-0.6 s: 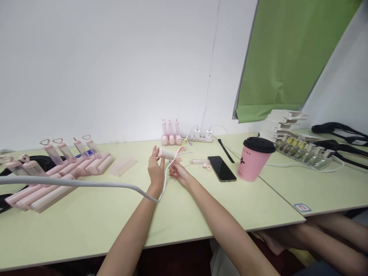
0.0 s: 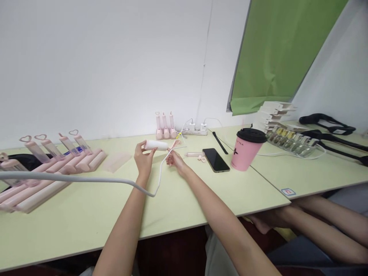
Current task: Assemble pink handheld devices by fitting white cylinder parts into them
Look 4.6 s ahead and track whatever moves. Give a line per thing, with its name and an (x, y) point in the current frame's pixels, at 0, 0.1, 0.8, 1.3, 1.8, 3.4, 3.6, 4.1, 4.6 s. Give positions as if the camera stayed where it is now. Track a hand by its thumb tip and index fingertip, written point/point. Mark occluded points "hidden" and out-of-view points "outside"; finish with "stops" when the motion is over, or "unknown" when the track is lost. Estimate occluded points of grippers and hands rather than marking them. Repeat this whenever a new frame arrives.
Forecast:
white cylinder part: (156, 145) (149, 146) (141, 157) stops
pink device with heart-shaped tip: (195, 155) (195, 155) (191, 154) (188, 150) (186, 147) (170, 159) (171, 159) (172, 164) (174, 165)
left hand: (155, 148)/(147, 141) (148, 147)/(138, 143) (132, 157)/(129, 157) (131, 157)/(127, 156) (141, 155)/(142, 150) (167, 162)/(168, 159) (167, 163)/(166, 161) (168, 166)/(166, 166) (171, 168)/(170, 167)
right hand: (169, 149)/(165, 151) (168, 152)/(164, 153) (196, 154)/(194, 154) (190, 153)/(191, 147) (189, 150)/(189, 146) unknown

